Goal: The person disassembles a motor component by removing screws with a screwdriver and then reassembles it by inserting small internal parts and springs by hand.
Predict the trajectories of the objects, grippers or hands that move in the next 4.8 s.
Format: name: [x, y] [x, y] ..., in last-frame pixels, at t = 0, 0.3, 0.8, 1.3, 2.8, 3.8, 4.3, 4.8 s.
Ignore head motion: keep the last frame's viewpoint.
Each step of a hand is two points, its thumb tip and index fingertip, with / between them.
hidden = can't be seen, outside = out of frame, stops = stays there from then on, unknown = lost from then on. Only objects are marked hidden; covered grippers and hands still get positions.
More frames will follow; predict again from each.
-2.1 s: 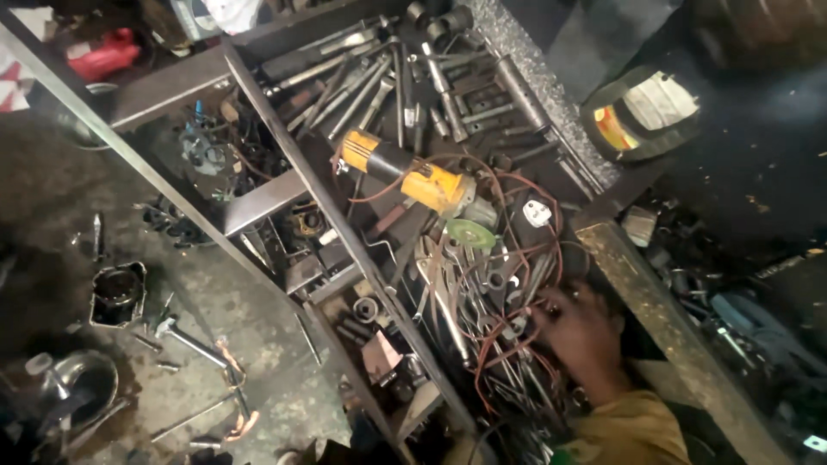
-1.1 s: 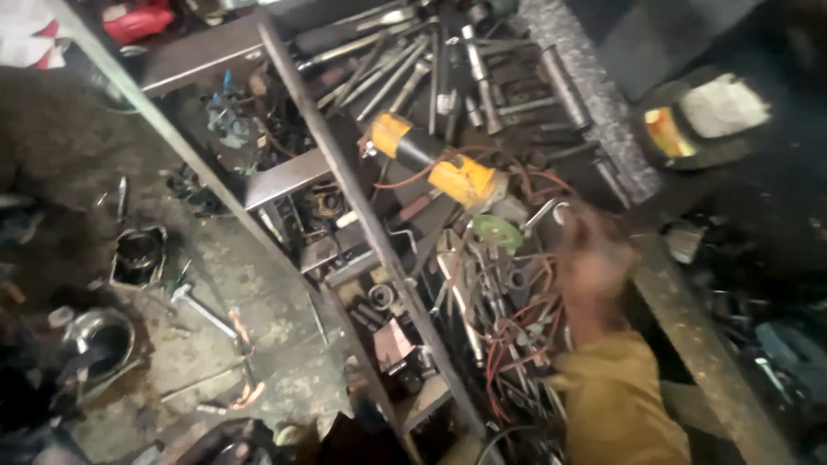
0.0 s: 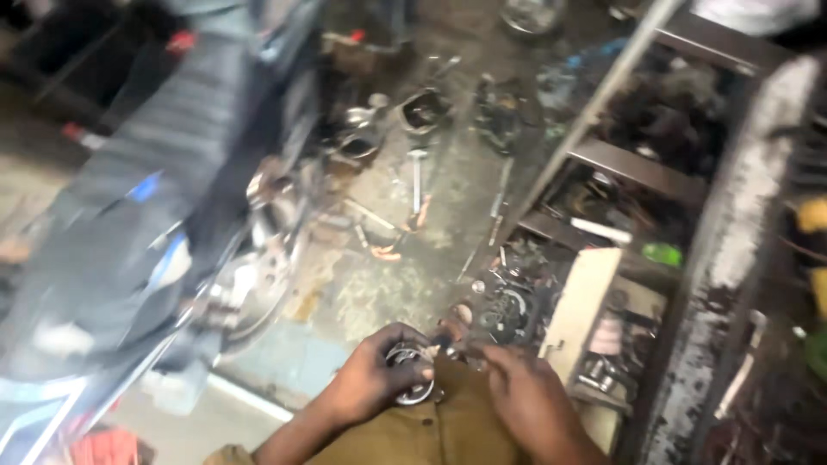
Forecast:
round metal motor end housing: [410, 372] [310, 426] outside outside [170, 454] [134, 459] [166, 441] [177, 426]
bent silver wrench: [470, 359] [371, 378] [231, 439] hidden [190, 447] [225, 382] [238, 356] [172, 374]
left hand: [427, 374]/[425, 351] [324, 422]/[320, 396] outside/[196, 450] outside [167, 440]/[170, 421] [129, 439]/[111, 436] [156, 427]/[152, 409] [166, 409]/[166, 396]
right hand: [476, 380]/[468, 363] [390, 380]/[387, 365] [270, 423]/[245, 403] [251, 452]/[208, 445] [210, 413]/[171, 409] [229, 410]/[238, 401] [227, 353]/[228, 345] [190, 364]/[188, 358]

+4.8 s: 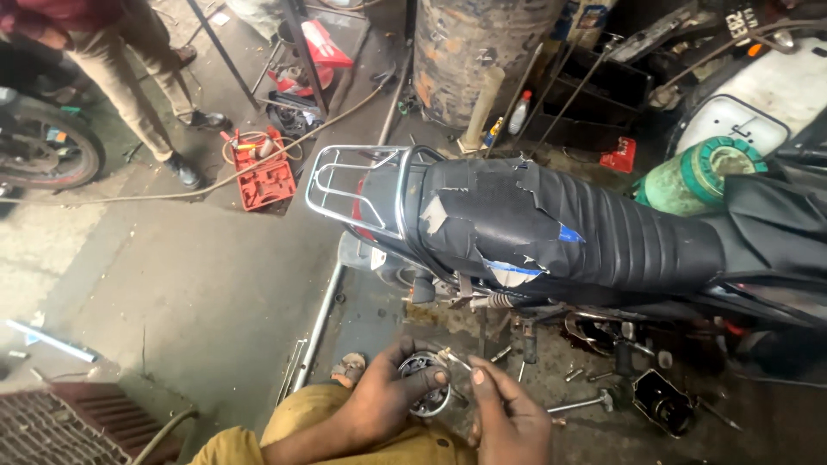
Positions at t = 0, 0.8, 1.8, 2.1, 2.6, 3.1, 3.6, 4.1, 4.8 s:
round metal motor end housing: [424, 384] [343, 405] [204, 169] [184, 67] outside outside outside outside outside
bent silver wrench: [473, 375] hidden hidden hidden outside outside outside stops
left hand: [441, 376]/[441, 360] [338, 383]/[374, 367] [205, 163]/[221, 165] [192, 56]/[201, 65] outside outside outside outside outside
right hand: [475, 377]/[470, 362] [394, 361]/[379, 347] [228, 156]/[235, 160] [218, 74]/[218, 74] outside outside outside outside outside

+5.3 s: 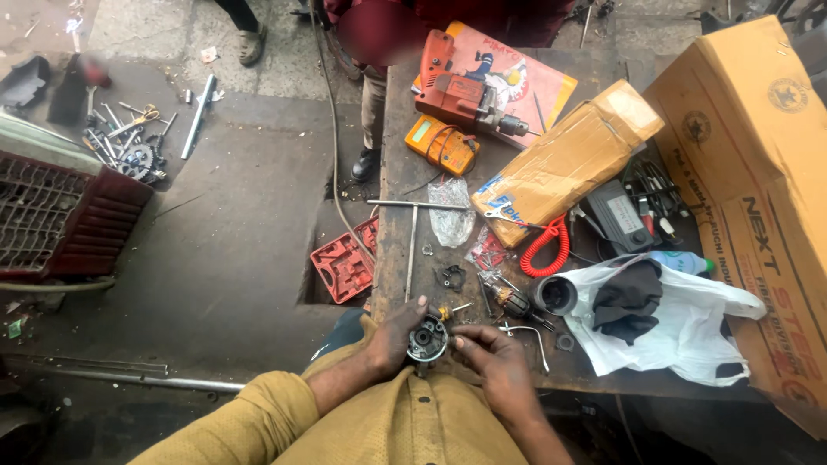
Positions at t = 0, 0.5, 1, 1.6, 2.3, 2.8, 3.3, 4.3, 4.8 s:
left hand: [420, 299]/[436, 314] [407, 293]/[424, 305] [403, 293]/[419, 305] stops
right hand: [459, 340]/[452, 333] [450, 334]/[444, 327] [447, 331]/[439, 324] [447, 327]/[439, 324] [447, 327]/[439, 327] [444, 332]/[436, 322] [443, 331]/[435, 319] [448, 326]/[437, 324] [442, 338]/[435, 318]

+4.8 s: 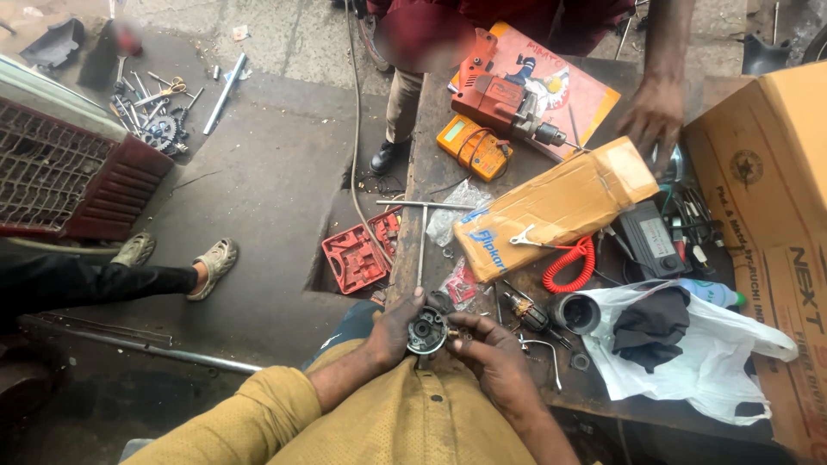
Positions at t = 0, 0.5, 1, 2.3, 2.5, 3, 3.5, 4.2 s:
round metal motor end housing: [426, 331] [421, 346] [425, 348] [419, 348] [420, 350] [429, 339] [434, 323] [440, 338]
left hand: [415, 291]/[433, 306] [416, 299]/[432, 318] [426, 307]/[436, 322] [417, 306]/[432, 323] [416, 309]/[430, 322] [421, 301]/[433, 309] [425, 293]/[430, 299] [440, 309]/[455, 293]
right hand: [456, 341]/[450, 320] [449, 360]/[445, 345] [455, 357]/[445, 343] [450, 357]/[446, 350] [449, 359]/[447, 353] [456, 346]/[453, 331] [459, 331]/[456, 318] [457, 334]/[450, 318]

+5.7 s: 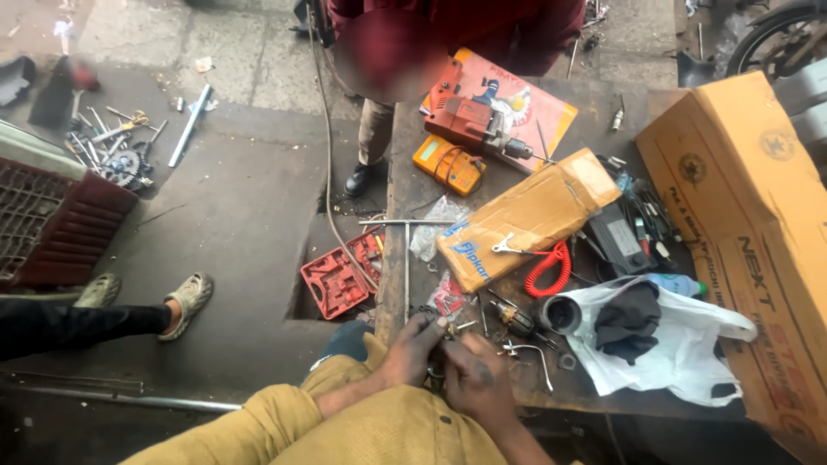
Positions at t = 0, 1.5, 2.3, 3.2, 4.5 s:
round metal motor end housing: [437, 355] [418, 357] [410, 347] [434, 346] [436, 359]
small motor brush with copper lead: hidden [486, 386] [506, 370] [524, 360] [474, 365]
left hand: [442, 321]/[446, 324] [417, 323]/[438, 324] [405, 318]/[424, 318] [432, 311]/[441, 315] [440, 325]/[449, 331]
right hand: [451, 353]/[447, 344] [499, 376]/[496, 378] [520, 359]/[528, 351] [536, 355]/[524, 355] [489, 368]/[481, 360]

